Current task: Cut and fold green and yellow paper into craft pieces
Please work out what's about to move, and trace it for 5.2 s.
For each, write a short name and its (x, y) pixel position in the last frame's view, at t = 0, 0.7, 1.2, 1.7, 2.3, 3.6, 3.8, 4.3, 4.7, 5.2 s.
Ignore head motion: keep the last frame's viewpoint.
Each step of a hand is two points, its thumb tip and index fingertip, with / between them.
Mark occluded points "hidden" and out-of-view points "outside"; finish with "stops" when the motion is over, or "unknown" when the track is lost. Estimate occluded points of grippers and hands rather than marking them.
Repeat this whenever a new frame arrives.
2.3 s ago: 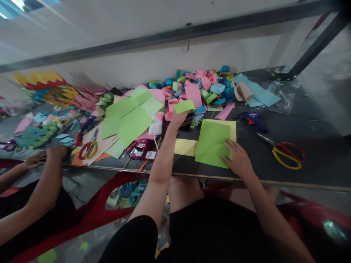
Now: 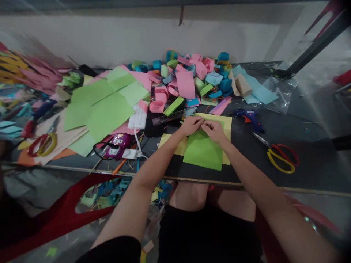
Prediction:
green paper sheet: (204, 148) (206, 145) (206, 147) (206, 148) (207, 145) (209, 144) (210, 144) (214, 145) (211, 147) (212, 148)
blue paper template with writing: (192, 102) (192, 102) (192, 102) (192, 102) (192, 102) (192, 102) (195, 99) (198, 99) (220, 117) (209, 128)
left hand: (203, 120)/(199, 126) (201, 127)/(202, 126) (204, 126)/(204, 125) (203, 126)/(206, 124) (196, 110)/(197, 108) (196, 102)/(196, 95) (195, 102)/(195, 96) (194, 99)/(194, 97) (208, 132)/(211, 129) (201, 118)/(193, 101)
right hand: (200, 125)/(202, 131) (201, 124)/(204, 130) (209, 122)/(208, 127) (206, 128)/(207, 132) (206, 124)/(206, 128) (208, 122)/(206, 127) (207, 122)/(206, 127) (211, 116)/(206, 121) (212, 117)/(214, 122) (205, 138)/(208, 133)

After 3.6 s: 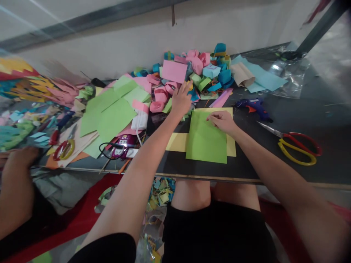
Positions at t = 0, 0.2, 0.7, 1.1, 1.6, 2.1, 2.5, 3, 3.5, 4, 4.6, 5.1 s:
blue paper template with writing: (194, 96) (194, 95) (194, 93) (219, 109) (208, 121) (219, 90) (206, 115) (208, 121) stops
left hand: (195, 98)/(195, 91) (195, 99)/(194, 93) (191, 93)/(192, 92) (209, 126)/(212, 123) (200, 112)/(190, 96) (197, 115)/(197, 111) (205, 127)/(203, 122) (196, 125)/(198, 116) (202, 123)/(198, 120) stops
right hand: (208, 116)/(207, 122) (208, 117)/(207, 122) (209, 108)/(206, 116) (212, 110)/(215, 116) (205, 132)/(209, 128) (232, 94)/(225, 104) (213, 113)/(218, 119) (216, 123)/(213, 118) (216, 124)/(210, 117) (219, 122)/(213, 115) (220, 122)/(216, 115) (216, 123)/(216, 116)

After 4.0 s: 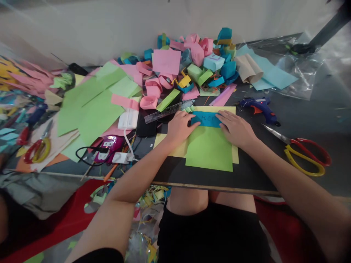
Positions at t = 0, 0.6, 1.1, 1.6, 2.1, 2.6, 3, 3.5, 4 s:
green paper sheet: (210, 145) (211, 144) (209, 145) (198, 152) (192, 158) (207, 139) (214, 146) (207, 140) (208, 144)
blue paper template with writing: (207, 119) (209, 119) (209, 120) (213, 124) (220, 125) (232, 119) (228, 123) stops
left hand: (200, 123)/(194, 118) (197, 123)/(193, 118) (198, 123)/(194, 119) (198, 124)/(197, 117) (201, 115)/(195, 113) (213, 99)/(207, 83) (219, 110)/(211, 112) (178, 72)/(174, 60) unknown
right hand: (220, 124)/(213, 115) (220, 123)/(216, 115) (216, 125)/(216, 115) (211, 121)/(218, 121) (221, 126)/(226, 128) (232, 124)/(232, 127) (228, 126)/(227, 126) (231, 125)/(232, 122) (234, 123)/(230, 119)

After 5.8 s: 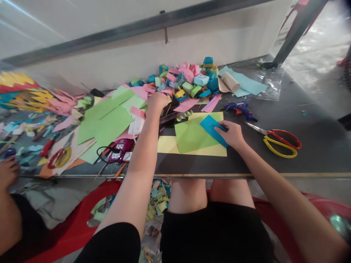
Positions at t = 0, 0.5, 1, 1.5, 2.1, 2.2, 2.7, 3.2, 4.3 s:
green paper sheet: (196, 135) (196, 135) (196, 135) (196, 135) (192, 139) (192, 138) (191, 132) (190, 134) (189, 121)
blue paper template with writing: (214, 130) (214, 131) (214, 132) (238, 117) (216, 133) (214, 131) (215, 135) (214, 139) (217, 130)
left hand: (172, 97)/(170, 96) (188, 109)/(188, 106) (190, 100)/(188, 105) (193, 102)/(192, 102) (207, 134)/(207, 122) (207, 134)/(206, 120) (209, 139)/(211, 124) (207, 145)/(214, 131) (186, 111)/(184, 112)
right hand: (216, 128)/(215, 127) (216, 129)/(215, 128) (215, 129)/(214, 129) (241, 115)/(236, 117) (219, 128)/(218, 129) (220, 127)/(218, 128) (213, 128)/(208, 121) (214, 129)/(212, 126) (218, 120)/(224, 118)

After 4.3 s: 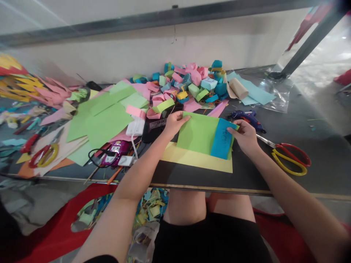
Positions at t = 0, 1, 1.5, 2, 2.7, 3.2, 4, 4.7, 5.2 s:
green paper sheet: (204, 134) (207, 135) (215, 145) (221, 136) (220, 134) (220, 137) (227, 141) (223, 152) (216, 153)
blue paper template with writing: (223, 139) (224, 138) (235, 132) (218, 109) (215, 115) (216, 115) (214, 116) (215, 121) (214, 123)
left hand: (192, 116)/(188, 116) (188, 113)/(185, 115) (198, 90)/(201, 112) (198, 106)/(188, 118) (197, 113)/(182, 126) (197, 114)/(184, 125) (198, 114)/(185, 125) (207, 130)/(198, 132) (204, 134)/(193, 136)
right hand: (226, 129)/(231, 126) (227, 127)/(225, 123) (225, 121)/(220, 113) (233, 107)/(233, 108) (231, 114)/(231, 112) (232, 114)/(233, 111) (228, 117)/(227, 116) (221, 130)/(223, 129) (222, 134)/(219, 132)

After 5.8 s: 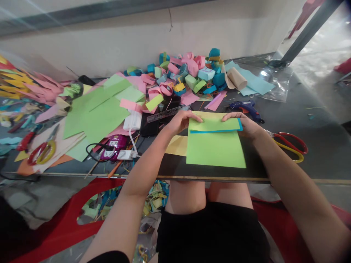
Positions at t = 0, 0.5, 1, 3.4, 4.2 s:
green paper sheet: (216, 142) (213, 134) (215, 126) (213, 76) (209, 128)
blue paper template with writing: (217, 131) (214, 124) (215, 118) (247, 101) (221, 158)
left hand: (197, 112)/(197, 121) (200, 116)/(198, 113) (197, 113)/(197, 108) (193, 97)/(198, 100) (194, 142)/(201, 141)
right hand: (225, 122)/(223, 121) (229, 112)/(219, 115) (230, 105)/(221, 106) (233, 111)/(235, 112) (232, 149)/(226, 150)

